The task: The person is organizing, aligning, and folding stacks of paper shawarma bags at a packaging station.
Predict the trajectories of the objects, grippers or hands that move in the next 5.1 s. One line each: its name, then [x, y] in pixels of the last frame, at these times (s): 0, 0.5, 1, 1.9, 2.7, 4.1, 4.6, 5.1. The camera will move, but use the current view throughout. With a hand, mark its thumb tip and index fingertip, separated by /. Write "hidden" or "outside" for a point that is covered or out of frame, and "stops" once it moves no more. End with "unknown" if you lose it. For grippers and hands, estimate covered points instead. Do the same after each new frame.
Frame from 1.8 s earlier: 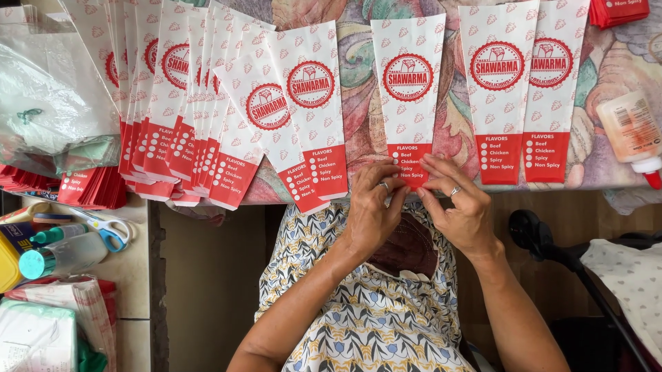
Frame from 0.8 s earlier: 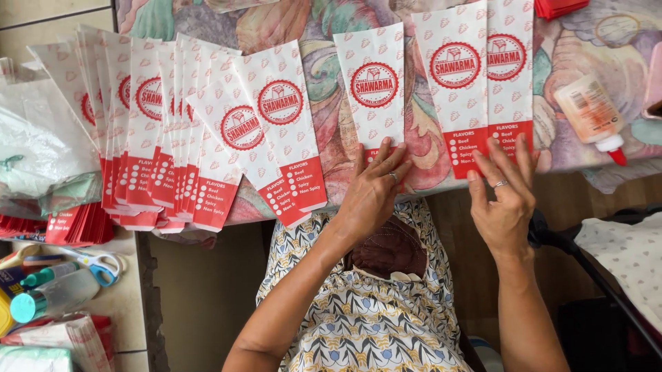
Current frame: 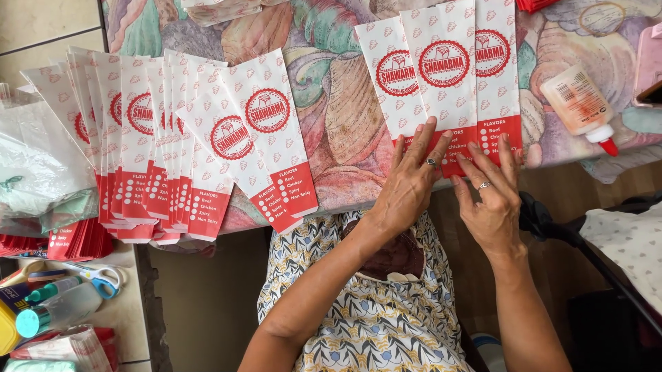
red and white shawarma paper bag: [273, 132] [273, 132] [327, 109] [326, 115] [330, 115] [369, 107] stops
red and white shawarma paper bag: [242, 157] [242, 157] [242, 157] [242, 157] [242, 157] [241, 156] [332, 114] [324, 116]
left hand: [440, 171]/[449, 132] [363, 177]/[364, 151] [359, 164]/[344, 135] [346, 200]/[344, 196] [339, 197]/[350, 176] [278, 218]/[274, 178] [347, 177]/[355, 144] [346, 205]/[343, 196]
right hand: [452, 176]/[458, 155] [450, 173]/[457, 156] [379, 193]/[374, 175] [354, 199]/[353, 195] [382, 186]/[365, 175] [385, 189]/[379, 172] [383, 189]/[375, 174] [362, 200]/[354, 186]

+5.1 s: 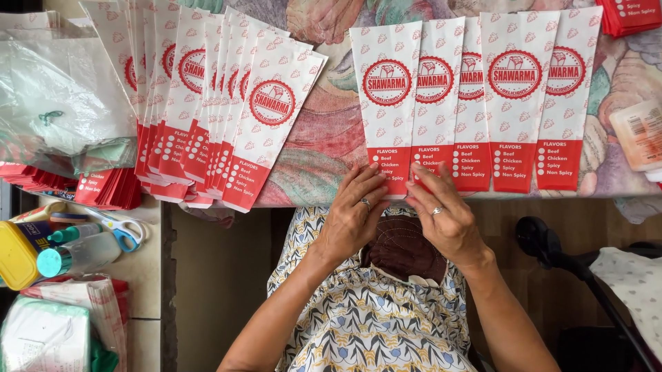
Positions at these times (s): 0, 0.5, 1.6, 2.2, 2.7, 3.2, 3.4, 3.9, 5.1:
red and white shawarma paper bag: [264, 125] [264, 125] [239, 136] [328, 111] [336, 107] [334, 110] [335, 111] [340, 111] [348, 120]
left hand: [391, 201]/[390, 192] [388, 199]/[390, 190] [291, 173]/[261, 154] [345, 159]/[344, 135] [356, 159]/[354, 130] [351, 203]/[349, 190] [349, 202]/[347, 192] [349, 201]/[347, 197] [292, 151]/[282, 127]
right hand: [409, 198]/[405, 183] [398, 200]/[399, 189] [404, 194]/[398, 181] [407, 191]/[398, 177] [404, 190]/[396, 178] [358, 203]/[357, 188] [359, 203]/[359, 192] [360, 198]/[362, 195] [364, 202]/[360, 193]

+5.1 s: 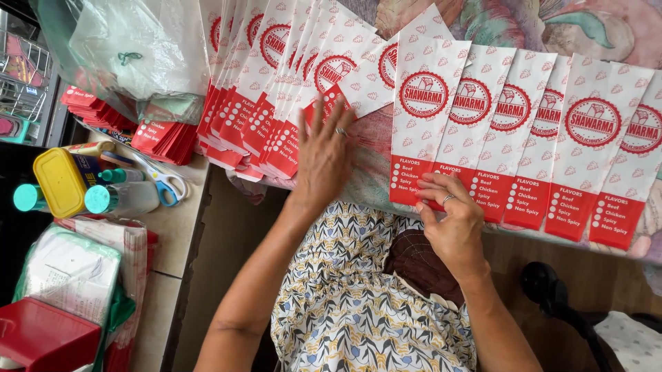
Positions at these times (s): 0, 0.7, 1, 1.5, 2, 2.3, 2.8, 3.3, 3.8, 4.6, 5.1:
red and white shawarma paper bag: [372, 83] [376, 118] [375, 115] [373, 115] [376, 112] [375, 111] [371, 115] stops
red and white shawarma paper bag: [314, 93] [314, 93] [314, 93] [314, 93] [314, 93] [314, 93] [314, 93] [312, 105] [301, 89] [332, 106] [328, 112]
left hand: [355, 138]/[353, 112] [386, 180]/[384, 150] [385, 176]/[385, 148] [368, 201]/[365, 189] [367, 201]/[367, 187] [361, 197]/[363, 191] [365, 193]/[363, 183] [312, 160]/[296, 132] [295, 133]/[297, 130] [339, 175]/[341, 156] [322, 198]/[322, 188]
right hand: [417, 204]/[417, 194] [416, 204]/[413, 190] [416, 204]/[413, 190] [407, 202]/[407, 187] [380, 203]/[379, 190] [375, 201]/[375, 194] [374, 196]/[375, 194] [376, 200]/[373, 189] [377, 202]/[371, 186] [373, 200]/[366, 182] [331, 199]/[333, 183]

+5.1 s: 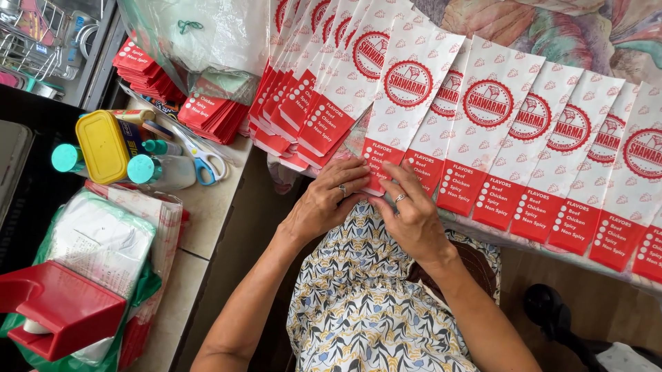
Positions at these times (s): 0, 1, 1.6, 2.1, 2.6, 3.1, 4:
red and white shawarma paper bag: [357, 76] [357, 76] [354, 70] [324, 58] [369, 94] [369, 93] [362, 89]
left hand: [370, 195]/[373, 184] [368, 173]/[373, 171] [334, 130]/[321, 102] [303, 105]/[302, 101] [368, 161]/[353, 139] [348, 157]/[334, 117] [332, 172]/[333, 162]
right hand: [373, 197]/[378, 181] [386, 183]/[388, 184] [386, 187]/[383, 172] [384, 188]/[382, 174] [383, 190]/[381, 173] [385, 190]/[383, 174] [340, 177]/[344, 171]

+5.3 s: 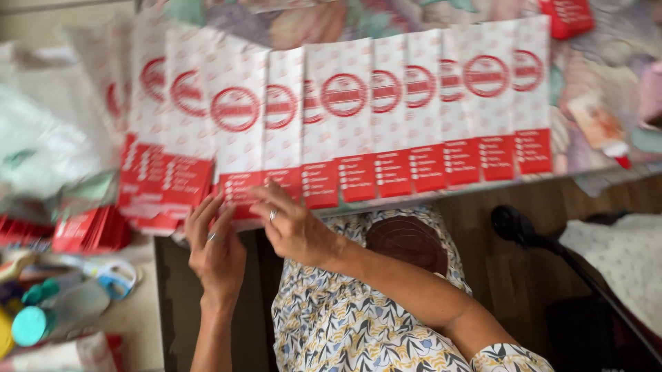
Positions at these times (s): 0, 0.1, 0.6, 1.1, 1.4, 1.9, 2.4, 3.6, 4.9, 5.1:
white glue bottle with red tip: [597, 124] [597, 124] [578, 121] [650, 143] [609, 141] [586, 144] outside [577, 149] [580, 150] [606, 152]
left hand: [227, 216]/[236, 206] [232, 218]/[245, 210] [450, 178]/[455, 167] [490, 141]/[486, 138] [494, 153]/[495, 138] [485, 165]/[491, 141] [483, 165]/[485, 141] [484, 163]/[494, 139] [481, 146]/[488, 135] [482, 139]/[491, 137]
right hand: [258, 215]/[246, 209] [292, 212]/[285, 204] [566, 141]/[597, 112] [604, 147]/[650, 140] [566, 147]/[599, 143] [550, 150]/[579, 147] [653, 168]/outside [539, 155]/[572, 155] [540, 155]/[576, 154] [574, 153]/[603, 160]

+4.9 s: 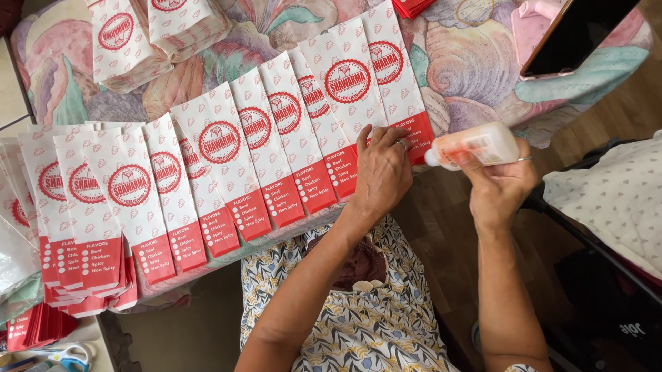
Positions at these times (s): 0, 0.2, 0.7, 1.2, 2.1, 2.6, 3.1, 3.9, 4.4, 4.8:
white glue bottle with red tip: [474, 147] [501, 142] [522, 142] [448, 156] [426, 162] [473, 153] [409, 164] [400, 167] [421, 161] [361, 177]
left hand: [405, 155]/[407, 143] [398, 152]/[408, 146] [398, 149]/[407, 141] [381, 187]/[379, 165] [369, 169]/[380, 164] [362, 173]/[383, 157] [350, 201]/[347, 182] [345, 187]/[346, 181] [327, 185]/[340, 179] [315, 212]/[310, 196]
right hand: [454, 153]/[490, 143] [486, 143]/[518, 142] [513, 140]/[547, 133] [436, 164]/[465, 149] [408, 173]/[437, 150] [467, 157]/[492, 148] [394, 172]/[421, 152] [388, 177]/[414, 156] [412, 166]/[438, 150] [351, 188]/[368, 167]

